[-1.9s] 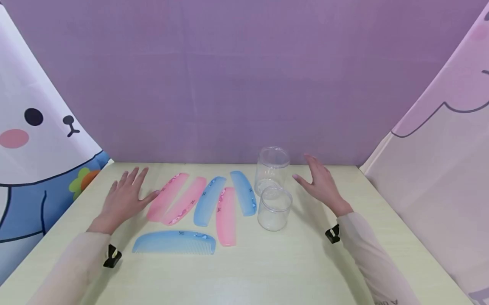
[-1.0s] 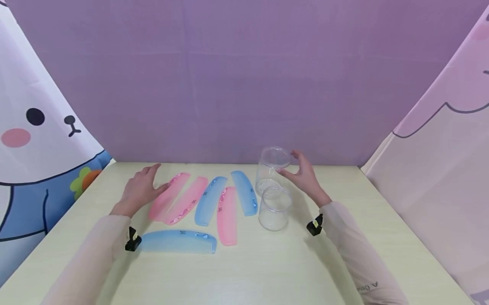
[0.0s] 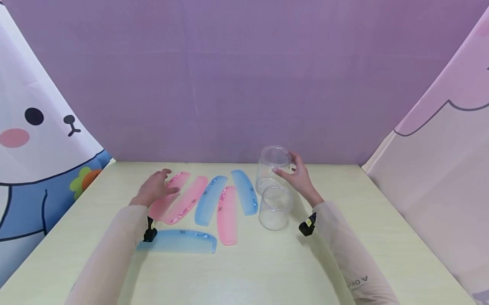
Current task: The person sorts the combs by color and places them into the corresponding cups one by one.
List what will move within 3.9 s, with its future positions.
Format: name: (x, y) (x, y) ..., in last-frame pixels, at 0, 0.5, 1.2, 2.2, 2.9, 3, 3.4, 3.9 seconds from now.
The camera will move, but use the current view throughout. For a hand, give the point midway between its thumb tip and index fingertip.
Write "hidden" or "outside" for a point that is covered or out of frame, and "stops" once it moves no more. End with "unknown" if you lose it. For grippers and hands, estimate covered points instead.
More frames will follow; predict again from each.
pink comb: (168, 197) (168, 199) (169, 199) (167, 195) (166, 185) (167, 183) (176, 173) (195, 165)
left hand: (173, 182) (174, 185) (174, 185) (169, 179) (165, 168) (165, 165) (173, 158) (191, 153)

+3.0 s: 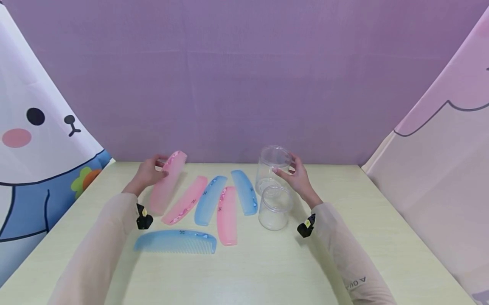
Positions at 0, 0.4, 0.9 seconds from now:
pink comb: (167, 183) (176, 173) (195, 165)
left hand: (165, 165) (173, 158) (191, 153)

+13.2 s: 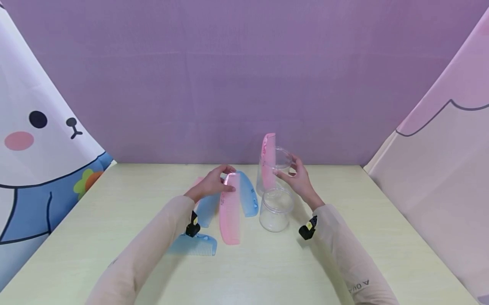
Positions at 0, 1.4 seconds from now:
pink comb: (230, 208) (235, 164)
left hand: (234, 180) (231, 139)

